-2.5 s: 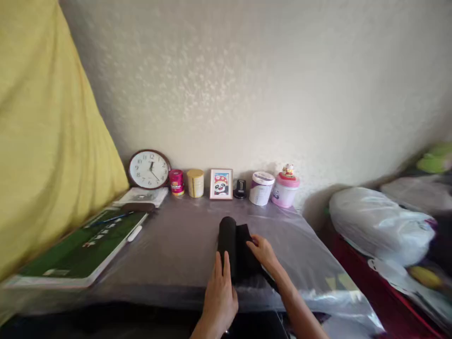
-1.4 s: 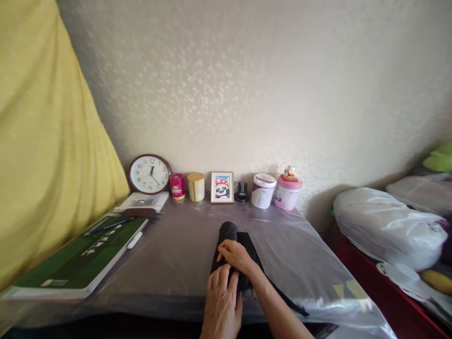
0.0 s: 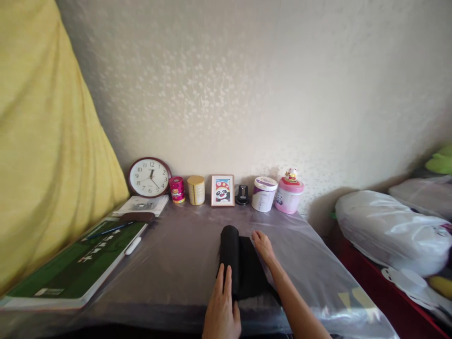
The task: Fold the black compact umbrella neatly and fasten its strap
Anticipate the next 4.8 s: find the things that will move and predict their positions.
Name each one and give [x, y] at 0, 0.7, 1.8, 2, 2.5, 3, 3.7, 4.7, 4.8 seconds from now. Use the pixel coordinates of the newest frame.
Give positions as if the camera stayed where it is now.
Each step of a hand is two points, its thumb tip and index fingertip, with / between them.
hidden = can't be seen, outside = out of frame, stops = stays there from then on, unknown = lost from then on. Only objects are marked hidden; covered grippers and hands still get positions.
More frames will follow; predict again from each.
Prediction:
left hand: [229, 306]/[229, 267] [230, 303]/[227, 268] [228, 303]/[229, 274] [228, 303]/[224, 274] [227, 306]/[222, 273] [228, 303]/[224, 270] [226, 300]/[221, 269] [224, 299]/[216, 271] [224, 299]/[217, 271]
right hand: [254, 232]/[249, 235] [238, 253]/[238, 245] [221, 261]/[215, 260] [224, 263]/[216, 262] [222, 238]/[216, 240] [248, 231]/[244, 232] [240, 244]/[236, 245] [234, 244]/[230, 239] [233, 246]/[229, 241]

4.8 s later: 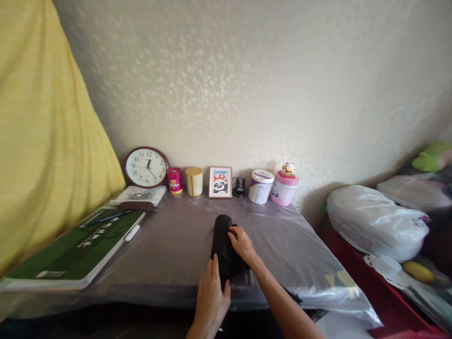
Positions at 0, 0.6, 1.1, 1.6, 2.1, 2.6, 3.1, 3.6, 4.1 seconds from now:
right hand: [230, 233]/[227, 229] [216, 256]/[225, 239] [221, 249]/[217, 253] [222, 263]/[217, 261] [218, 242]/[211, 237] [228, 216]/[226, 213] [237, 227]/[232, 225] [234, 234]/[229, 235] [222, 228]/[222, 223]

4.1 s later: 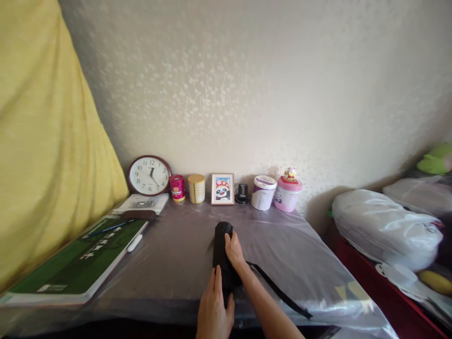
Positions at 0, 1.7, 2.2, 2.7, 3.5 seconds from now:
black compact umbrella: [224, 259] [231, 255] [236, 261] [242, 264] [238, 268]
right hand: [225, 236]/[225, 231] [235, 234]/[236, 232] [242, 238]/[245, 231] [250, 243]/[237, 244] [240, 247]/[235, 247]

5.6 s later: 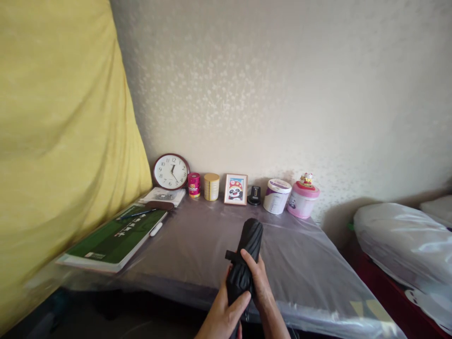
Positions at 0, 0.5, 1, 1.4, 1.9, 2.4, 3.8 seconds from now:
black compact umbrella: [244, 262] [239, 257] [236, 261] [238, 260] [237, 260] [233, 261] [230, 264]
left hand: [247, 290]/[235, 270] [231, 288]/[229, 255] [226, 290]/[230, 257] [226, 289]/[235, 260] [226, 290]/[236, 268] [218, 299]/[222, 264] [215, 291]/[211, 265]
right hand: [244, 252]/[243, 247] [238, 251]/[248, 242] [241, 261]/[238, 259] [251, 267]/[250, 265] [240, 257]/[238, 258] [246, 245]/[244, 245] [279, 266]/[272, 262]

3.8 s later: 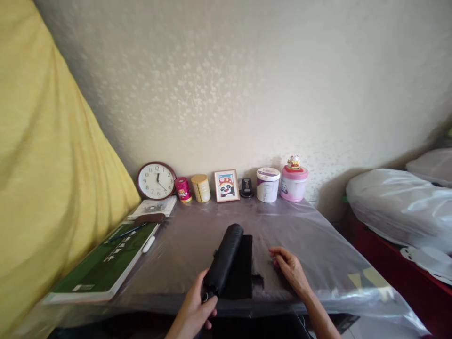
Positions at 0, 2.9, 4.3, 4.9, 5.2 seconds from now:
black compact umbrella: [227, 264] [247, 244] [252, 253] stops
left hand: [215, 294]/[209, 269] [231, 275]/[226, 246] [231, 293]/[230, 259] [231, 292]/[235, 263] [235, 287]/[230, 265]

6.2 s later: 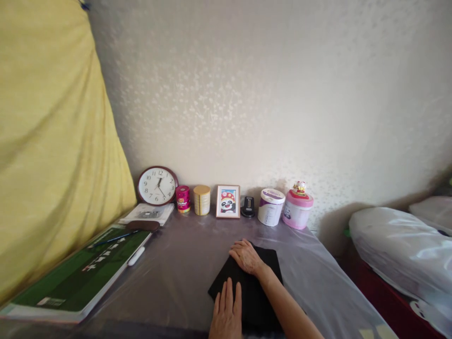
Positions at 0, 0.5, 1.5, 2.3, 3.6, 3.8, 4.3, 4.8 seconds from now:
left hand: [230, 326]/[237, 285] [231, 330]/[237, 285] [235, 337]/[234, 288] [240, 312]/[243, 290] [232, 321]/[233, 282] [232, 322]/[232, 283] [233, 318]/[232, 283] [232, 317]/[231, 286]
right hand: [231, 251]/[229, 254] [267, 245]/[268, 241] [234, 254]/[233, 251] [226, 262]/[222, 263] [240, 241]/[237, 238] [263, 243]/[262, 238] [270, 276]/[270, 279] unknown

